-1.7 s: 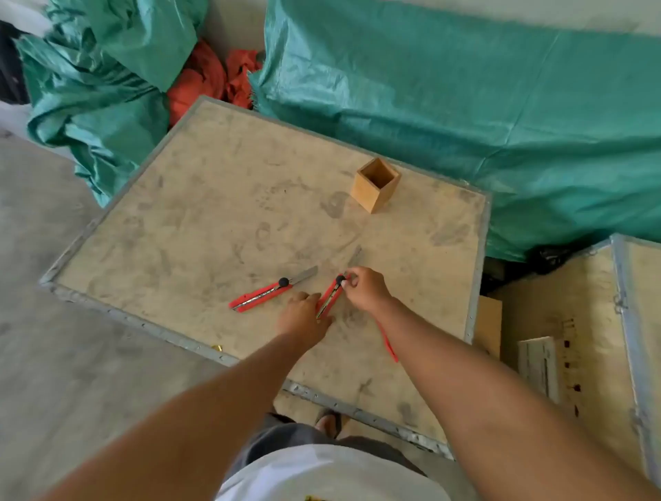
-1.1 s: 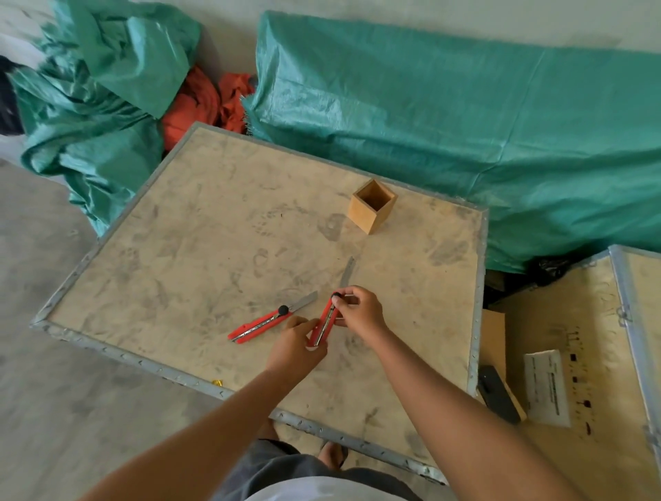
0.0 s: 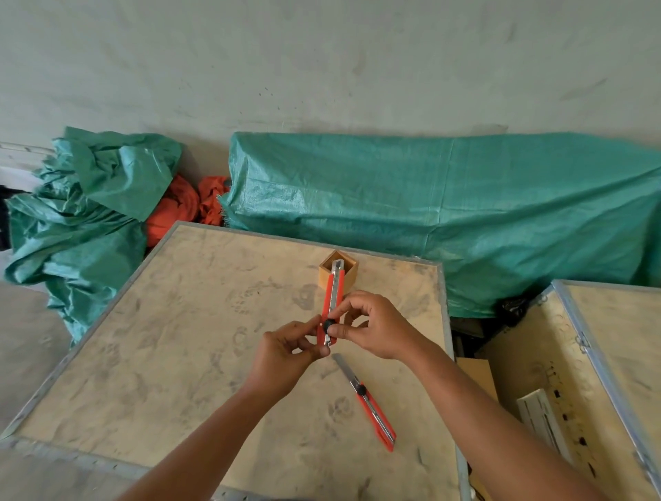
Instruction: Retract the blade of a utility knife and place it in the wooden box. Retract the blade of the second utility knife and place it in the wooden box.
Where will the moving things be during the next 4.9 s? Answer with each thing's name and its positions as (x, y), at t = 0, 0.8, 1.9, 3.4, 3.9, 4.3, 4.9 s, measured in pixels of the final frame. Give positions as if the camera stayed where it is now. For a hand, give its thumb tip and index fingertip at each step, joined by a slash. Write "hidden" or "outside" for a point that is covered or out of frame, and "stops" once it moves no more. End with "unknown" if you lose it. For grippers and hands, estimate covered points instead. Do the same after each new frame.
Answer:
red utility knife: (333, 302) (336, 288) (349, 258) stops
red utility knife: (245, 404) (245, 404) (245, 404) (245, 404) (237, 387) (247, 383) (245, 353)
left hand: (328, 350)/(324, 317) (332, 336)/(329, 303) (333, 272)/(330, 261) (229, 424)/(232, 412) (223, 413)/(221, 391) (218, 441)/(226, 395) (228, 413)/(230, 371)
right hand: (329, 328)/(327, 315) (330, 308)/(335, 303) (354, 258)/(352, 250) (258, 394)/(263, 381) (258, 364)/(260, 356) (257, 348)/(258, 335) (238, 383)/(237, 362)

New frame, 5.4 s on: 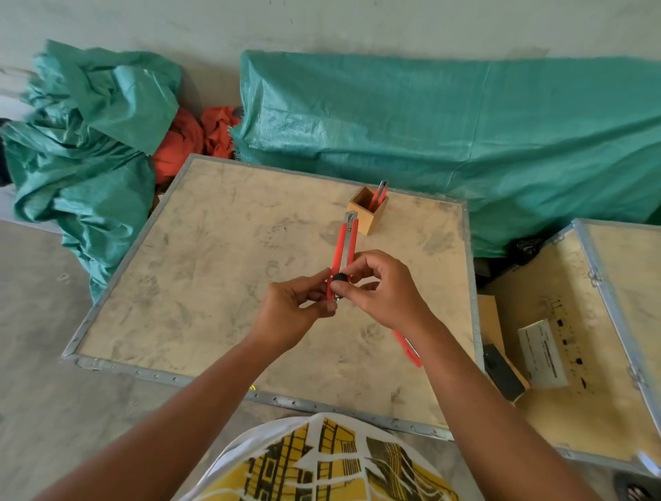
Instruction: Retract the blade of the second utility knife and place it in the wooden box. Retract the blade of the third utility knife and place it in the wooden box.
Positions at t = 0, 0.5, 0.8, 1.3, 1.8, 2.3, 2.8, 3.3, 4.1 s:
red utility knife: (344, 256) (396, 235) (397, 203) (378, 182) (366, 193) stops
red utility knife: (407, 346) (407, 346) (407, 346) (407, 346) (407, 346) (407, 346) (407, 346) (405, 341) (392, 288)
left hand: (332, 308)/(330, 272) (388, 284)/(386, 249) (388, 239)/(388, 211) (371, 203)/(355, 189) (363, 209)/(358, 198) (373, 235)/(359, 220) (407, 337)/(387, 325) (404, 345)/(399, 330) (387, 304)/(386, 281)
right hand: (335, 284)/(344, 273) (399, 244)/(398, 241) (403, 206)/(401, 196) (384, 182)/(379, 175) (377, 191)/(368, 186) (396, 224)/(388, 217) (399, 313)/(388, 306) (398, 323)/(392, 315) (401, 265)/(393, 255)

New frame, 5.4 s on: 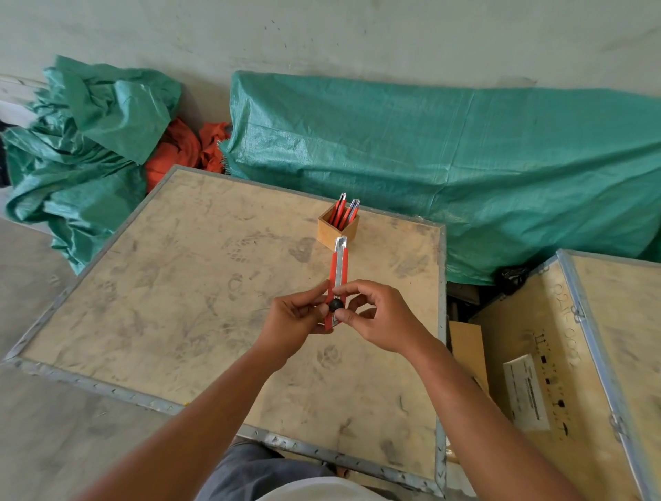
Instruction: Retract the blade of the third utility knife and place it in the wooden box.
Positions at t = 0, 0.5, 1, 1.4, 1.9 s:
red utility knife: (338, 283) (349, 253) (357, 194) (349, 208) (351, 207)
left hand: (325, 310)/(330, 284) (333, 274)/(343, 251) (334, 206)/(333, 197) (339, 228)/(328, 215) (341, 229)/(334, 207)
right hand: (336, 313)/(335, 296) (355, 257)/(351, 248) (362, 200)/(359, 188) (352, 217)/(348, 208) (351, 223)/(348, 215)

